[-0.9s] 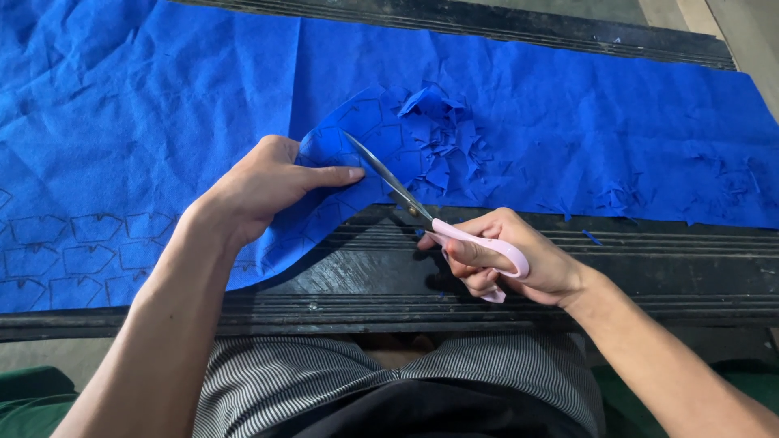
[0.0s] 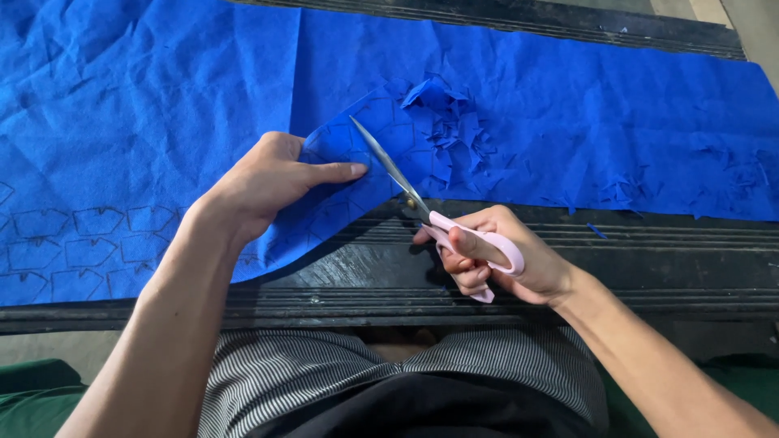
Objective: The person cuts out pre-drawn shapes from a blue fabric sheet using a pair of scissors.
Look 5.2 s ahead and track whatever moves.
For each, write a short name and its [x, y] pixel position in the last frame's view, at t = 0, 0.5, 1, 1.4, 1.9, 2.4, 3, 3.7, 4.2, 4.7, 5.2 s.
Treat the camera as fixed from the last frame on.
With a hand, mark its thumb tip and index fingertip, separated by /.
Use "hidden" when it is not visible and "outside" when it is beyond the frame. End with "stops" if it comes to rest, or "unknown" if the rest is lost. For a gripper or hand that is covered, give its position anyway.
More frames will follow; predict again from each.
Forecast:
pink-handled scissors: [430, 217] [432, 217] [433, 222] [436, 220] [429, 219] [428, 216] [425, 218] [423, 219] [425, 221] [426, 215] [448, 165]
left hand: [363, 177]/[346, 175] [360, 172]/[345, 174] [358, 169]/[349, 175] [355, 162]/[347, 166] [355, 171]/[351, 169] [351, 165]/[348, 163] [358, 166]/[357, 168] [353, 162]/[357, 165] [354, 166]/[357, 167] [357, 181]/[354, 186] [361, 173]/[342, 135]
right hand: [448, 223]/[428, 247] [440, 236]/[431, 253] [441, 241]/[437, 258] [444, 239]/[438, 254] [441, 237]/[432, 256] [434, 236]/[431, 255] [434, 235]/[427, 255] [425, 241]/[425, 257] [429, 246]/[427, 256] [425, 247]/[423, 245] [426, 210]/[437, 182]

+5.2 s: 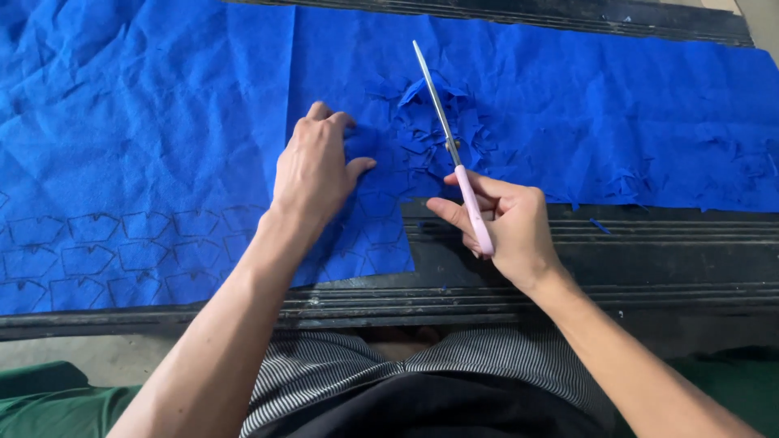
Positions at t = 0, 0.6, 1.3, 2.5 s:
pink-handled scissors: [456, 162] [472, 122] [470, 163] [444, 184]
small blue fabric piece: [392, 168] [403, 139] [384, 78] [404, 101]
left hand: [368, 170]/[348, 130] [399, 156]/[394, 144] [383, 98]/[388, 104] [411, 119]/[410, 123]
right hand: [434, 207]/[445, 178] [433, 157]/[451, 139] [460, 202]/[439, 192] [458, 218]/[414, 212]

